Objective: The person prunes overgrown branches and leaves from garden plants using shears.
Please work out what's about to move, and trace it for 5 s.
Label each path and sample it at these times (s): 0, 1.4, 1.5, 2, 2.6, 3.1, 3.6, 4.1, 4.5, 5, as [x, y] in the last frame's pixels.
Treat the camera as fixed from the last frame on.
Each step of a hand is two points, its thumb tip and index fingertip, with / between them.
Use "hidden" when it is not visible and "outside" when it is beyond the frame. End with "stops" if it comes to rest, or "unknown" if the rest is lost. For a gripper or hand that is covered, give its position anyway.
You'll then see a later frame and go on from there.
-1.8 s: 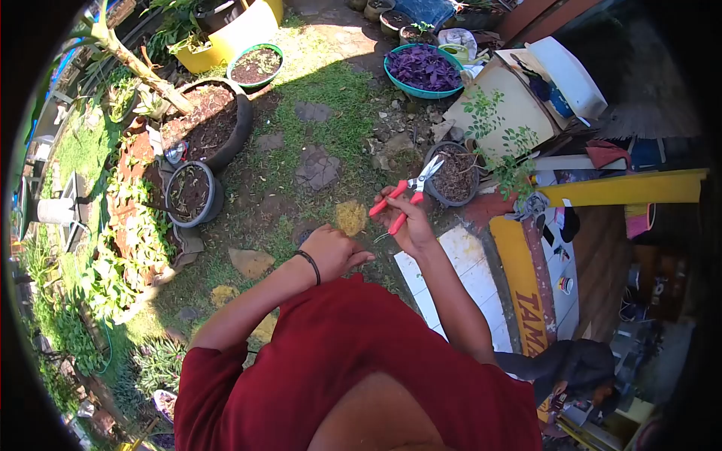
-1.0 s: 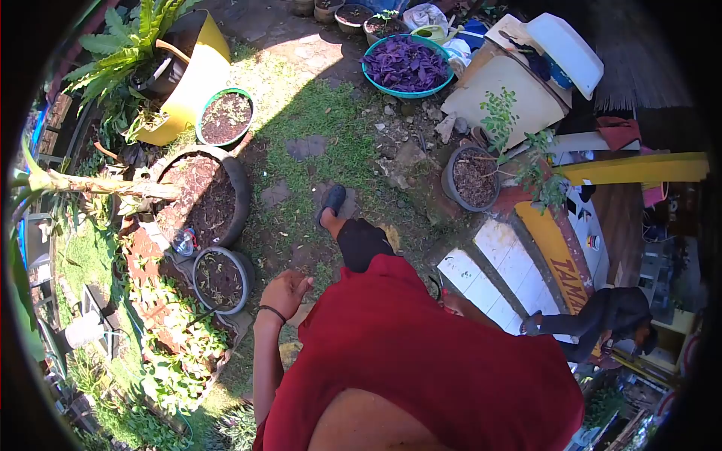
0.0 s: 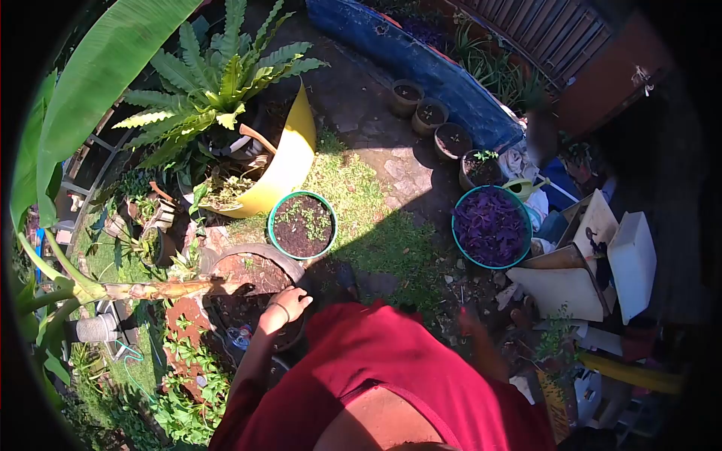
red-handled pruning shears: [463, 308] [445, 83] [434, 70] [401, 28] outside outside outside outside outside outside
left hand: [311, 299]/[306, 296] [358, 91]/[355, 98] [351, 75]/[348, 81] [356, 18]/[354, 23] outside outside outside outside outside outside
right hand: [455, 314]/[458, 318] [442, 86]/[445, 91] [433, 74]/[437, 78] [422, 64]/[425, 70] [373, 1]/[378, 4] [355, 9]/[357, 12] outside outside outside outside

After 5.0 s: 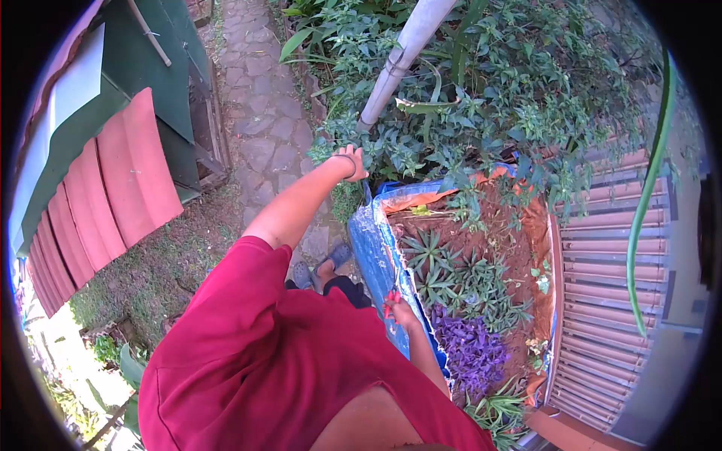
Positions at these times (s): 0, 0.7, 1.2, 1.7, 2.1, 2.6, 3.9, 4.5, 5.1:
red-handled pruning shears: [391, 298] [401, 202] [400, 183] [398, 167] [401, 163] [384, 191] [384, 165] [383, 148] [384, 176]
long leafy branch: [344, 141] [358, 143] [350, 147] [343, 150] [340, 162] [305, 187] hidden hidden hidden
broad-leaved sprig: hidden hidden hidden hidden hidden hidden [365, 139] [358, 134] [298, 189]
left hand: [368, 175]/[358, 148] [363, 165]/[365, 166] [340, 172]/[336, 175] [336, 174]/[333, 177] [319, 180]/[324, 178] [268, 227]/[266, 229] [364, 127]/[364, 135] [355, 135]/[355, 140] [283, 202]/[285, 205]
right hand: [385, 300]/[385, 302] [398, 201]/[395, 207] [395, 187]/[395, 189] [396, 166]/[394, 171] [392, 163]/[402, 170] [379, 192]/[379, 198] [378, 162]/[377, 171] [377, 143]/[378, 154] [378, 175]/[380, 186]

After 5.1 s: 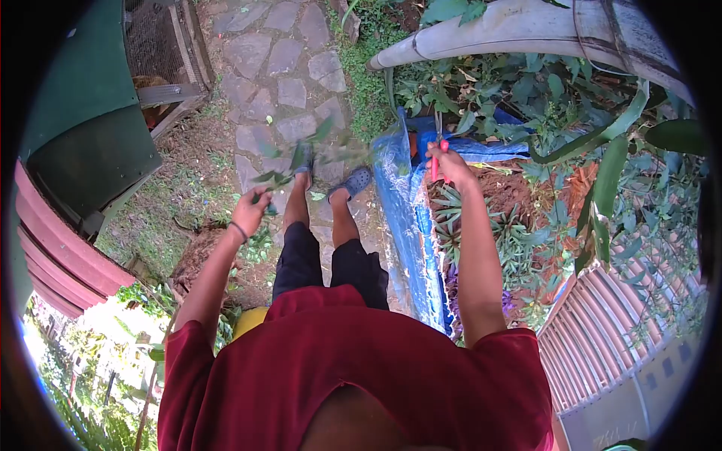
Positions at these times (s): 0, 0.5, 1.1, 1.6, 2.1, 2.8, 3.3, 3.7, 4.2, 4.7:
red-handled pruning shears: [438, 147] [457, 109] [457, 91] [443, 115] [451, 91] [444, 72] [433, 92] [439, 96] [431, 113] [405, 125]
small leafy sprig: hidden hidden [427, 93] [394, 111] hidden hidden hidden hidden hidden hidden
leafy stem: hidden hidden hidden hidden hidden [449, 12] outside outside [274, 129] hidden
left hand: [269, 195]/[272, 192] [340, 153]/[326, 136] [423, 83]/[420, 89] [384, 124]/[384, 127] [378, 48]/[367, 42] [439, 8]/[440, 11] outside outside [278, 130]/[278, 123] [320, 158]/[319, 143]
right hand: [429, 146]/[427, 158] [444, 112]/[445, 114] [447, 87]/[450, 97] [437, 108]/[436, 124] [443, 85]/[437, 94] [441, 57]/[436, 67] [427, 89]/[425, 104] [434, 91]/[427, 103] [424, 109]/[418, 120] [395, 127]/[387, 135]

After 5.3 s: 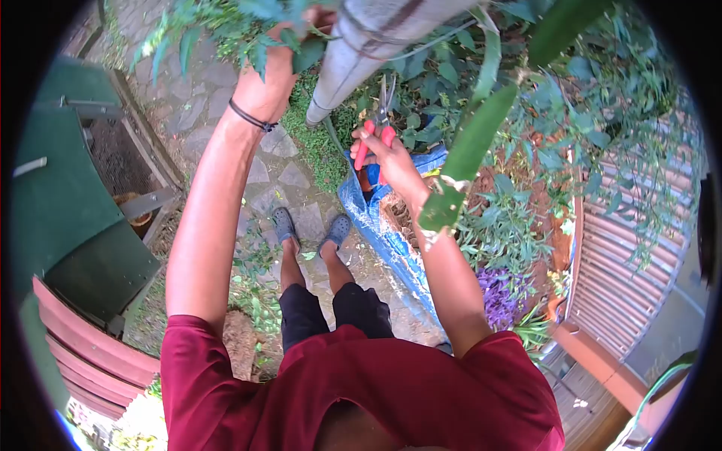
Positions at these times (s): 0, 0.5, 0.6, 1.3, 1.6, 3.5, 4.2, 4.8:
red-handled pruning shears: [379, 124] [378, 104] [379, 100] [353, 171] [356, 226] [361, 279] [339, 247] [356, 141]
leafy shoot tip: [254, 28] [240, 32] [243, 41] [134, 101] hidden hidden hidden hidden
thin leafy branch: hidden hidden hidden hidden [242, 0] [197, 210] hidden hidden
left hand: [296, 25]/[315, 13] [242, 43]/[247, 30] [242, 42]/[249, 28] [148, 105]/[150, 88] [164, 155]/[153, 139] [194, 274]/[195, 269] [256, 336]/[256, 329] [274, 44]/[282, 42]
right hand: [365, 130]/[355, 136] [369, 104]/[351, 111] [377, 92]/[356, 99] [348, 175]/[343, 193] [348, 222]/[344, 238] [350, 282]/[353, 292] [331, 249]/[334, 259] [347, 136]/[340, 150]

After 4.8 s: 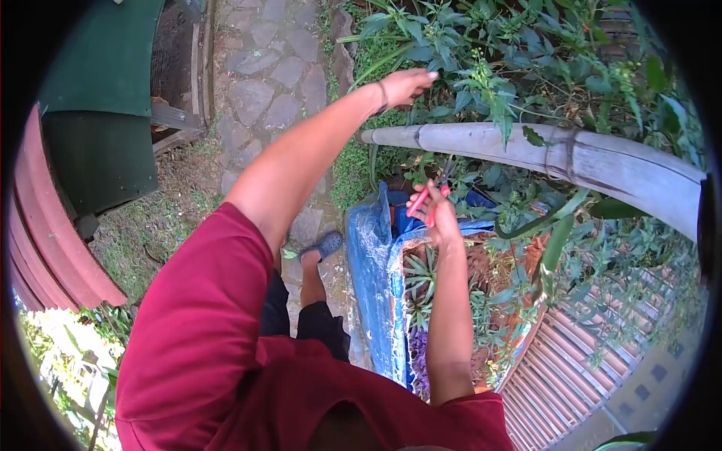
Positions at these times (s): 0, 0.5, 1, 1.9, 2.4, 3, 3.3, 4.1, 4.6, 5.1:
red-handled pruning shears: [435, 189] [437, 163] [437, 160] [423, 197] [362, 228] [357, 276] [365, 273] [359, 266] [386, 292] [397, 344]
long leafy stalk: [442, 51] [468, 52] [461, 47] [348, 59] hidden hidden hidden hidden hidden hidden
bushy green branch: hidden hidden hidden hidden hidden [487, 111] [475, 103] [234, 232] hidden hidden
slender budding branch: hidden hidden hidden hidden hidden hidden hidden hidden [541, 61] [566, 50]
left hand: [435, 74]/[428, 71] [472, 63]/[476, 71] [463, 54]/[467, 60] [335, 60]/[340, 62] [374, 98]/[383, 97] [465, 133]/[463, 113] [444, 101]/[436, 104] [231, 281]/[217, 279] [508, 176]/[471, 108] [602, 99]/[573, 89]
right hand: [432, 182]/[416, 189] [446, 145]/[429, 148] [450, 138]/[440, 136] [421, 192]/[411, 205] [356, 225]/[355, 242] [348, 275]/[349, 285] [356, 272]/[356, 284] [348, 271]/[358, 277] [373, 295]/[376, 306] [388, 344]/[380, 352]

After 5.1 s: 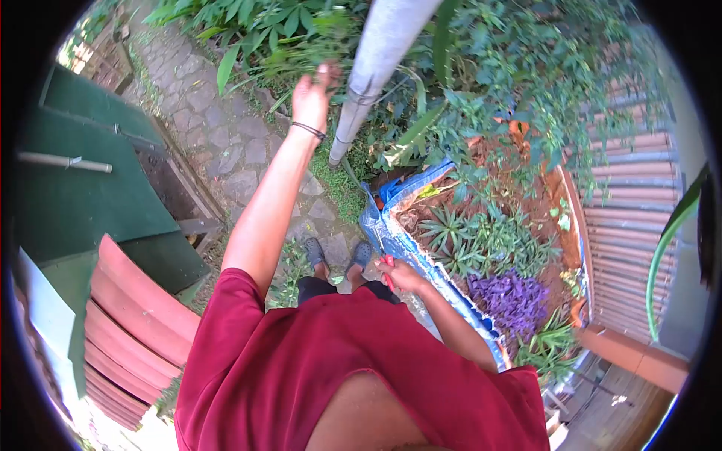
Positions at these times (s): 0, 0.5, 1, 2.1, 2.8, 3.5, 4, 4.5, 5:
red-handled pruning shears: [386, 260] [386, 171] [390, 110] [378, 176] [381, 250] [361, 260] [354, 235] [301, 205] [238, 57]
slender budding branch: [310, 56] [283, 75] [278, 71] [188, 142] hidden hidden hidden hidden hidden
left hand: [325, 63]/[330, 65] [302, 75]/[305, 70] [302, 75]/[305, 68] [210, 139]/[207, 132] [268, 258]/[253, 241] [276, 154]/[276, 139] [230, 20]/[207, 19] unknown
right hand: [376, 261]/[382, 275] [379, 170]/[376, 181] [384, 104]/[378, 110] [370, 173]/[368, 190] [373, 254]/[378, 262] [353, 266]/[353, 271] [345, 249]/[351, 251] [294, 226]/[298, 229] [219, 71]/[221, 78]

